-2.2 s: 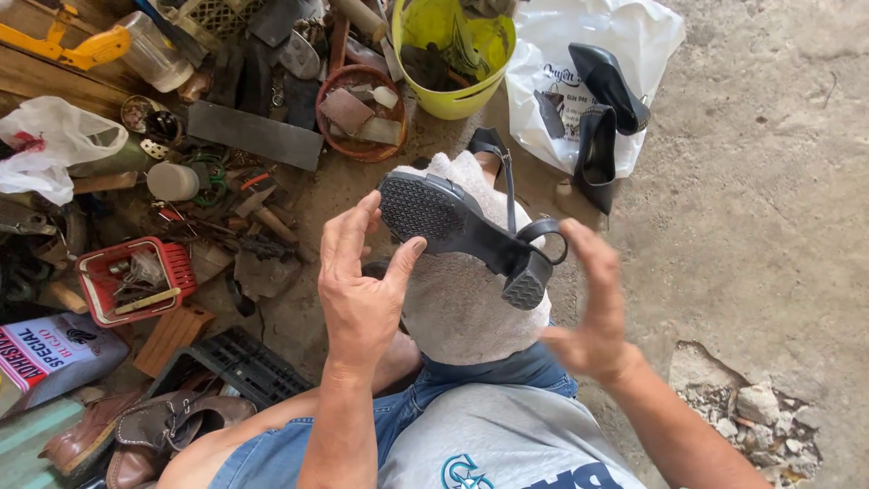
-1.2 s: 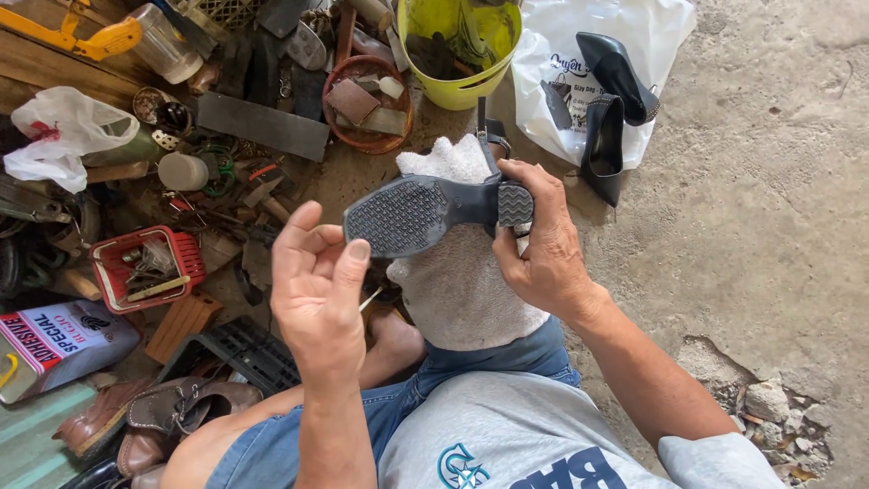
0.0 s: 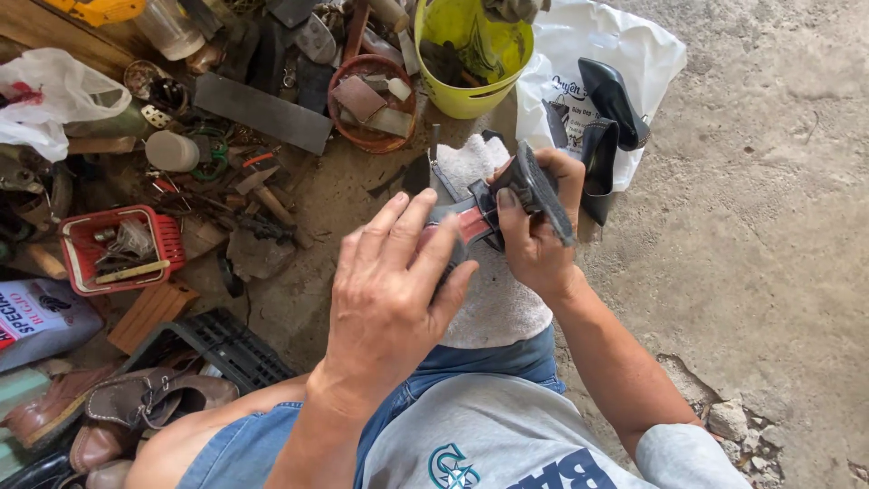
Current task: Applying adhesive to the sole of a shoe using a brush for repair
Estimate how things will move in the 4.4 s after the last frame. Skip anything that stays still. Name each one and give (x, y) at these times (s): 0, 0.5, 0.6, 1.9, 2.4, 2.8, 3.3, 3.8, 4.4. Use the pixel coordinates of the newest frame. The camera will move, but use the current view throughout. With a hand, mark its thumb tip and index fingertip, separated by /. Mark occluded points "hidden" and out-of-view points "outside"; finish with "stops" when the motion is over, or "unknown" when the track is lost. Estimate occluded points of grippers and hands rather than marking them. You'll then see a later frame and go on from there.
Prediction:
black heeled sandal with loose sole: (489, 215) (492, 213) (484, 218) (482, 199) (484, 197) (491, 199) (482, 208) (476, 223) (490, 205)
pale glue brush: hidden hidden hidden (357, 293) (323, 310) (374, 288) (231, 344) (430, 261) (406, 307)
left hand: (472, 263)/(455, 216) (462, 248)/(471, 181) (453, 266)/(457, 227) (344, 309)/(352, 305) (299, 336)/(310, 320) (363, 284)/(370, 290) (183, 373)/(196, 373) (404, 292)/(403, 278) (371, 347)/(379, 329)
right hand: (501, 194)/(531, 163) (472, 226)/(494, 183) (485, 249)/(497, 182) (516, 181)/(525, 159) (528, 189)/(522, 164) (536, 194)/(536, 167) (509, 187)/(505, 172) (492, 198)/(471, 189) (513, 169)/(519, 196)

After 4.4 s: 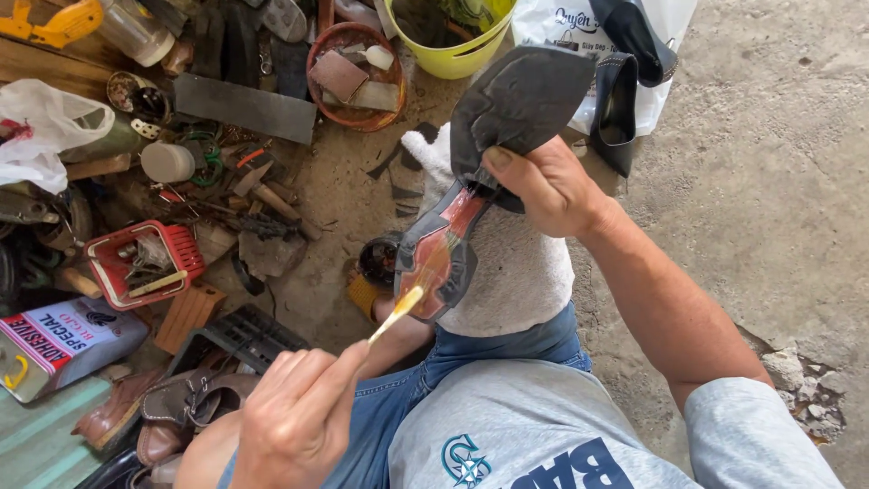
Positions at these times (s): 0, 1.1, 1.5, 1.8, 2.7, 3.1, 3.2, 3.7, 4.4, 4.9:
pale glue brush: (391, 318) (376, 346) (435, 246) (432, 244) (440, 211) (453, 218) (452, 227) (474, 206) (422, 261) (433, 288)
left hand: (356, 366)/(362, 348) (323, 391)/(329, 366) (412, 290)/(404, 265) (434, 303)/(407, 266) (402, 249)/(419, 245) (415, 263)/(433, 247) (416, 264)/(429, 252) (426, 249)/(445, 235) (383, 314)/(391, 290) (391, 339)/(394, 315)
right hand: (490, 153)/(503, 181) (488, 128)/(508, 150) (471, 160)/(485, 189) (480, 152)/(490, 182) (483, 162)/(503, 192) (486, 151)/(504, 182) (480, 150)/(497, 181) (471, 145)/(493, 177) (477, 126)/(484, 154) (484, 108)/(457, 119)

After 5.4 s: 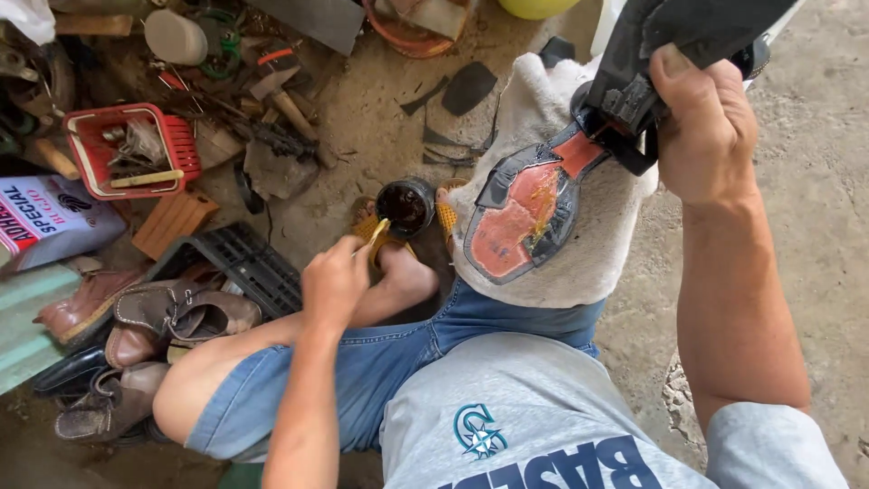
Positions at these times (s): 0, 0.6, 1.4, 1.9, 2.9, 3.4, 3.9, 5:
black heeled sandal with loose sole: (587, 144) (576, 142) (570, 144) (576, 142) (578, 140) (588, 139) (597, 127) (590, 143)
pale glue brush: (375, 236) (392, 208) (389, 229) (387, 299) (524, 212) (539, 256) (529, 290) (507, 238)
left hand: (367, 252)/(364, 251) (389, 225)/(391, 229) (371, 232)/(378, 234) (347, 336)/(349, 313) (464, 250)/(477, 235) (488, 279)/(499, 255) (488, 307)/(494, 275) (457, 259)/(463, 244)
right hand: (661, 57)/(623, 38) (647, 59)/(619, 36) (625, 74)/(639, 120) (612, 68)/(612, 110) (617, 56)/(618, 100) (635, 38)/(602, 67) (645, 3)/(620, 51) (627, 66)/(621, 111)

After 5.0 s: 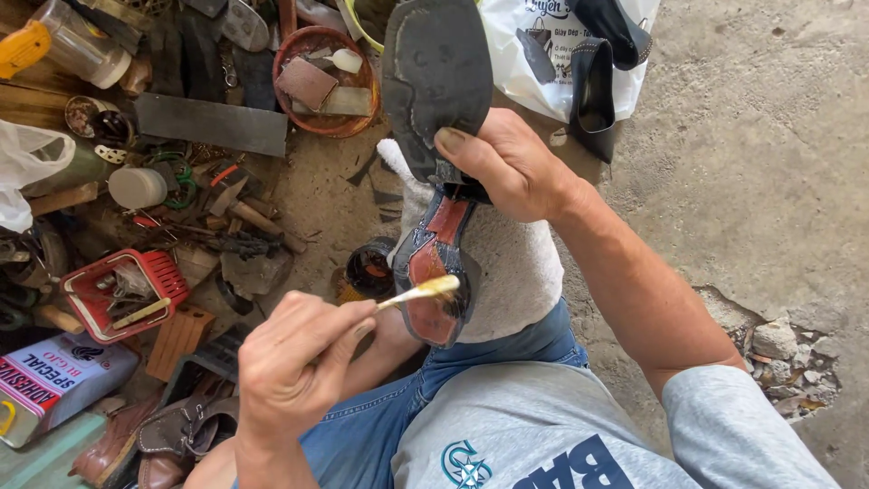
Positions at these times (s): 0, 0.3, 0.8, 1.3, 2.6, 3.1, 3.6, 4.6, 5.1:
black heeled sandal with loose sole: (448, 197) (446, 202) (442, 187) (442, 183) (455, 199) (464, 183) (483, 177) (479, 182) (468, 187)
pale glue brush: (413, 295) (408, 292) (435, 200) (446, 197) (378, 273) (381, 289) (388, 327) (399, 317) (386, 341)
left hand: (372, 327)/(374, 312) (361, 320)/(367, 302) (392, 212)/(399, 215) (389, 228)/(413, 219) (345, 324)/(345, 305) (347, 344)/(350, 325) (355, 374)/(361, 357) (358, 337)/(373, 331) (370, 391)/(363, 378)
right hand: (445, 133)/(468, 162) (443, 153)/(465, 177) (442, 142)/(446, 171) (441, 136)/(465, 167) (484, 141)/(449, 135) (497, 103)/(483, 126) (524, 102)/(511, 97) (523, 110)/(510, 88) (513, 120)/(497, 99)

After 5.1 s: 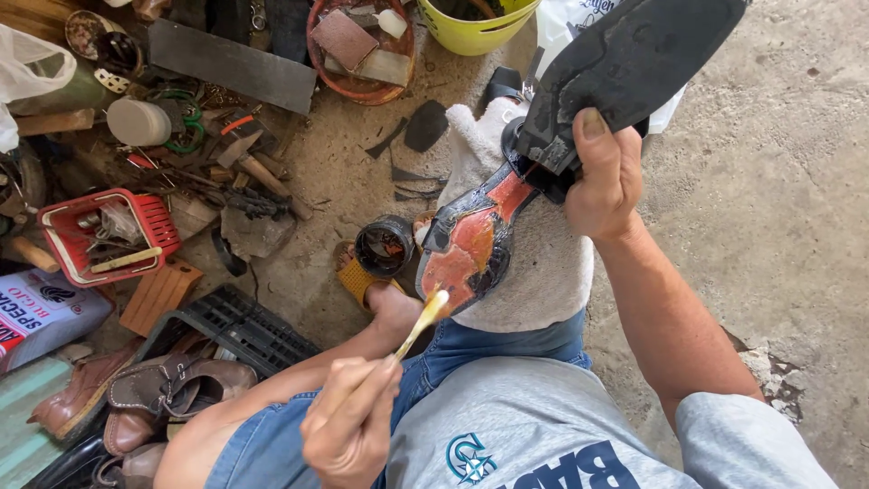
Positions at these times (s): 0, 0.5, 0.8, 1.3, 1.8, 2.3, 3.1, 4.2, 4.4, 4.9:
pale glue brush: (418, 327) (433, 270) (424, 323) (428, 292) (402, 349) (365, 253) (368, 238) (293, 372) (327, 316) (370, 262)
left hand: (396, 378)/(393, 364) (388, 308)/(397, 287) (385, 367)/(396, 347) (393, 319)/(392, 309) (360, 384)/(364, 371) (361, 264)/(360, 269) (371, 252)/(375, 253) (257, 404)/(275, 388) (307, 333)/(318, 327) (352, 259)/(354, 264)
right hand: (587, 117)/(570, 92) (586, 113)/(569, 97) (592, 109)/(582, 97) (593, 112)/(584, 89) (605, 109)/(590, 102) (597, 105)/(551, 121) (585, 91)/(536, 122) (593, 102)/(549, 124) (612, 120)/(595, 101) (592, 121)/(583, 108)

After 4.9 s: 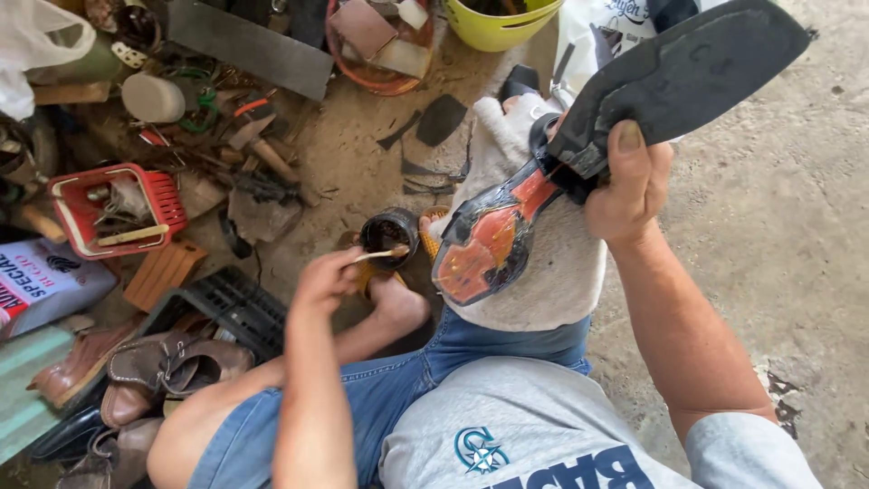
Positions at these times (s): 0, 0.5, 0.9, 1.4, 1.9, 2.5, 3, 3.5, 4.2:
black heeled sandal with loose sole: (546, 179) (537, 181) (532, 174) (540, 170) (545, 171) (550, 162) (546, 160) (538, 168) (524, 199)
pale glue brush: (376, 254) (367, 324) (430, 266) (440, 264) (415, 307) (414, 263) (460, 345) (470, 300) (464, 236)
left hand: (359, 250)/(360, 255) (333, 358)/(330, 341) (389, 296)/(389, 283) (390, 289)/(400, 276) (363, 323)/(378, 313) (372, 312)/(373, 294) (409, 376)/(410, 364) (419, 345)/(424, 328) (415, 274)/(422, 256)
right hand: (612, 126)/(605, 112) (618, 126)/(611, 105) (611, 121)/(604, 110) (618, 115)/(606, 99) (628, 114)/(617, 99) (637, 96)/(620, 83) (636, 99)/(618, 66) (616, 92)/(597, 90) (589, 160)/(589, 141)

